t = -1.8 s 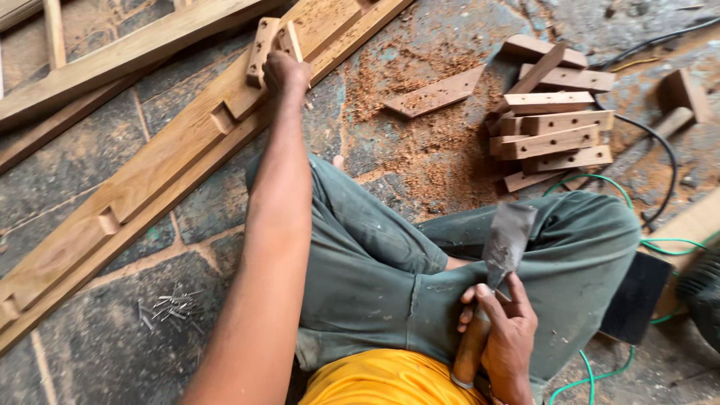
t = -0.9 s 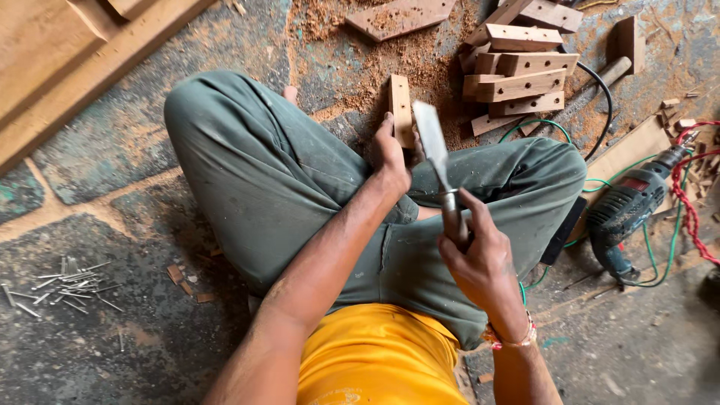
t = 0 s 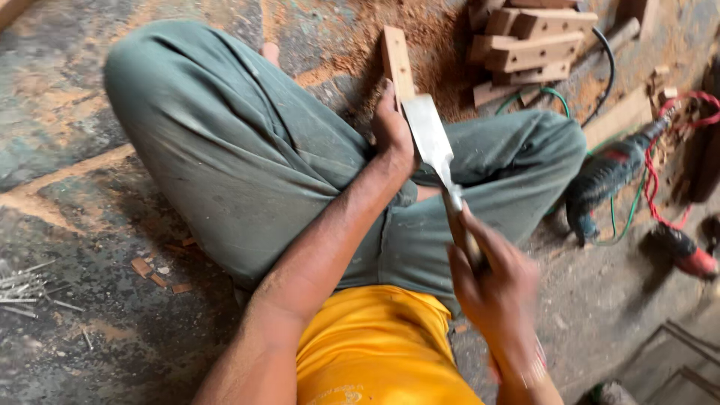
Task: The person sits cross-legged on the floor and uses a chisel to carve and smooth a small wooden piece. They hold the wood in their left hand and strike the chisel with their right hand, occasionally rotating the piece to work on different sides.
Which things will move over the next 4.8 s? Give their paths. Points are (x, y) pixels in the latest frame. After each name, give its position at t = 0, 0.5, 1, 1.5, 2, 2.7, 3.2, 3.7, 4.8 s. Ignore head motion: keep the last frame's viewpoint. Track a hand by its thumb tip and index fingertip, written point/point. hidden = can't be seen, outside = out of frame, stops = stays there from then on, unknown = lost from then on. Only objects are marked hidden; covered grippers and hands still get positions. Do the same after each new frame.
wide chisel with wooden handle: (452, 191) (466, 192) (479, 179) (493, 166) (494, 159) (495, 128) (497, 120) (487, 87) (485, 83)
small wooden block with drilled holes: (399, 68) (405, 64) (410, 55) (416, 44) (422, 43) (424, 38) (428, 42) stops
left hand: (384, 86)/(410, 87) (391, 82)/(417, 87) (394, 71)/(421, 76) (401, 62)/(426, 60) (406, 55)/(429, 53) (410, 52)/(432, 46) (413, 48)/(435, 45) (416, 53)/(441, 56) (413, 51)/(434, 55)
right hand: (452, 249)/(465, 210) (472, 248)/(483, 212) (486, 239)/(498, 200) (500, 227)/(512, 185) (500, 223)/(514, 182) (499, 173)/(512, 133) (499, 169)/(511, 127) (494, 146)/(501, 115) (483, 134)/(496, 97)

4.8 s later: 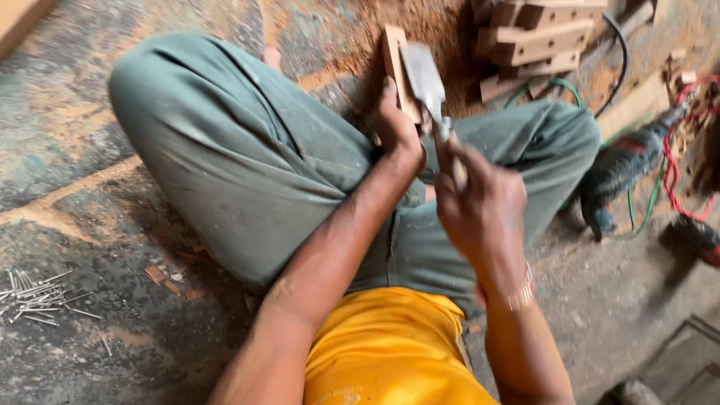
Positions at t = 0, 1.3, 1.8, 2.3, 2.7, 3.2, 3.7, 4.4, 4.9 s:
wide chisel with wooden handle: (440, 126) (544, 182) (516, 173) (484, 129) (485, 155) (461, 115) (463, 112) (500, 199) (497, 184)
small wooden block with drilled holes: (399, 74) (427, 79) (427, 66) (420, 65) (419, 67) (412, 78) (414, 79) (422, 71) (422, 68)
left hand: (386, 82)/(407, 85) (439, 92)/(422, 87) (411, 70)/(435, 75) (384, 66)/(399, 78) (377, 72)/(398, 69) (380, 73)/(414, 62) (379, 69)/(419, 68) (382, 70)/(430, 67) (381, 66)/(428, 63)
right hand: (441, 174)/(451, 139) (535, 232)/(561, 203) (519, 226)/(536, 194) (490, 193)/(499, 165) (482, 196)/(493, 170) (467, 170)/(475, 151) (469, 171)/(474, 152) (510, 261)/(524, 236) (501, 246)/(513, 226)

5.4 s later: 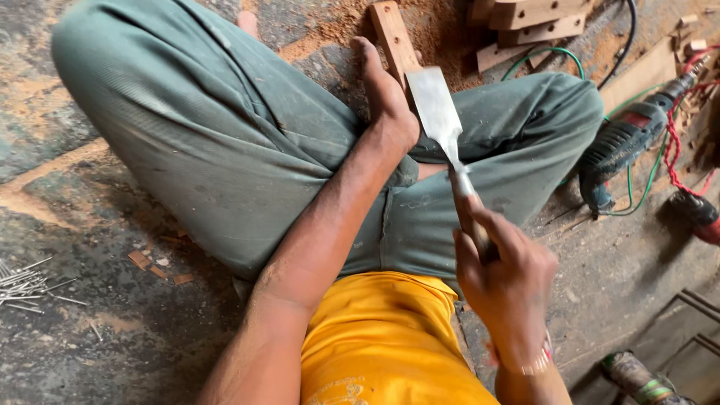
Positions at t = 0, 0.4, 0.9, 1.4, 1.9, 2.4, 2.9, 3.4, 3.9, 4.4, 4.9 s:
wide chisel with wooden handle: (459, 170) (461, 185) (457, 167) (453, 146) (524, 121) (523, 135) (567, 157) (514, 180) (508, 167) (510, 180) (494, 142)
small wooden block with drilled holes: (396, 45) (398, 47) (395, 45) (396, 44) (440, 16) (449, 42) (429, 54) (423, 40) (415, 46) stops
left hand: (356, 45)/(398, 36) (364, 45)/(401, 38) (358, 45)/(404, 39) (355, 44)/(391, 37) (460, 47)/(432, 32) (441, 56)/(416, 46) (426, 63)/(424, 59) (417, 54)/(429, 56) (406, 58)/(416, 56) stops
right hand: (462, 234)/(474, 213) (468, 243)/(482, 224) (458, 228)/(472, 205) (458, 191)/(465, 167) (515, 176)/(541, 146) (518, 185)/(535, 156) (556, 213)/(582, 187) (524, 244)/(546, 221) (520, 232)/(536, 208) (524, 239)/(541, 221) (502, 199)/(518, 174)

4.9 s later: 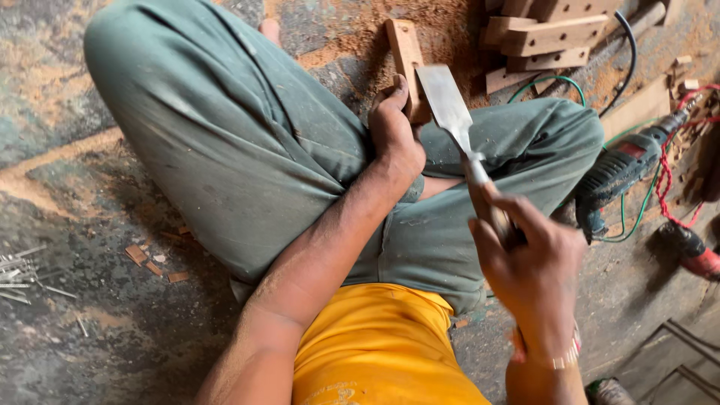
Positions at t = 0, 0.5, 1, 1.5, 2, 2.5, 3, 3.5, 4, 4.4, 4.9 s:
wide chisel with wooden handle: (471, 159) (456, 130) (444, 139) (441, 138) (451, 121) (515, 180) (526, 219) (585, 185) (592, 185) (597, 190) (581, 180)
small wooden block with drilled holes: (408, 68) (406, 72) (403, 68) (399, 69) (399, 73) (436, 33) (451, 41) outside outside outside outside
left hand: (399, 77)/(409, 77) (400, 85)/(405, 82) (399, 83)/(402, 83) (401, 85)/(404, 81) (397, 83)/(400, 84) (445, 84)/(449, 82) (470, 118)/(479, 107) (472, 69)/(466, 63) (492, 50)/(542, 20) outside outside
right hand: (477, 212)/(492, 190) (458, 179)/(473, 163) (448, 183)/(460, 163) (441, 170)/(453, 159) (447, 175)/(460, 160) (498, 238)/(524, 222) (501, 269)/(531, 265) (551, 222)/(577, 211) (560, 223)/(583, 211) (566, 229)/(589, 216) (553, 218)/(571, 209)

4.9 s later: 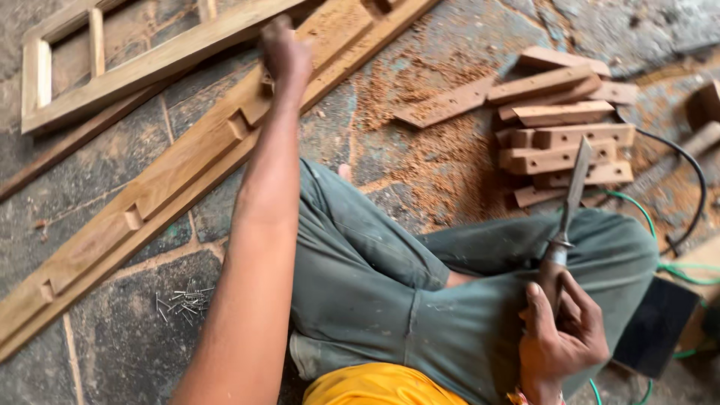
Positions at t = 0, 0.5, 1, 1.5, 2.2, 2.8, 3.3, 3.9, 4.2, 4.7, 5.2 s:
wide chisel with wooden handle: (559, 243) (530, 236) (505, 236) (506, 227) (423, 247) (405, 234) (405, 234) (400, 220) (411, 233) (403, 223) (403, 220)
small wooden block with drilled holes: (269, 74) (334, 38) (459, 166) (477, 166) (444, 178) stops
left hand: (313, 35)/(290, 13) (331, 46)/(335, 55) (419, 181)/(428, 166) (376, 202)/(421, 154) (417, 185)/(419, 181) (412, 185)/(414, 186) (412, 185)/(416, 183) (407, 180)/(415, 180) (413, 184)/(417, 186) (411, 188)/(415, 186) (416, 191)/(419, 191)
right hand: (537, 285)/(561, 278) (509, 282)/(534, 269) (489, 279)/(514, 266) (489, 267)/(512, 256) (424, 292)/(437, 269) (400, 275)/(411, 257) (399, 272)/(408, 263) (397, 264)/(407, 253) (407, 280)/(418, 265) (398, 265)/(408, 246) (401, 250)/(409, 242)

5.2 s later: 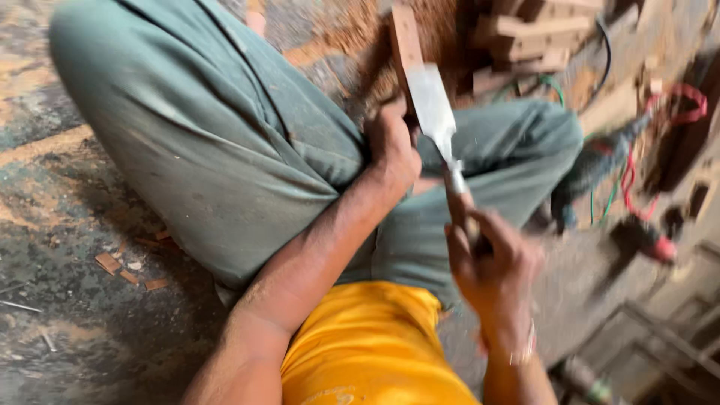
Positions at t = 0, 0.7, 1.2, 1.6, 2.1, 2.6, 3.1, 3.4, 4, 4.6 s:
wide chisel with wooden handle: (451, 168) (445, 109) (439, 117) (493, 153) (494, 186) (528, 196) (502, 205) (493, 200) (461, 132) (460, 133)
small wooden block with drilled holes: (407, 54) (406, 52) (403, 49) (417, 28) (432, 100) (431, 80) (419, 67) (416, 62) (406, 67) (407, 65)
left hand: (404, 95)/(408, 93) (406, 87)/(407, 86) (402, 94)/(401, 86) (446, 86)/(418, 47) (418, 82)/(415, 75) (434, 90)/(413, 64) (407, 91)/(412, 80) (406, 81)/(415, 80) (402, 93)/(399, 84) (400, 88)/(398, 83)
right hand: (456, 211)/(469, 202) (451, 171)/(459, 157) (437, 159)/(448, 141) (486, 216)/(510, 186) (494, 232)/(503, 208) (516, 242)/(533, 219) (500, 262)/(516, 246) (501, 265)/(516, 253) (463, 196)/(476, 186) (461, 175)/(471, 171)

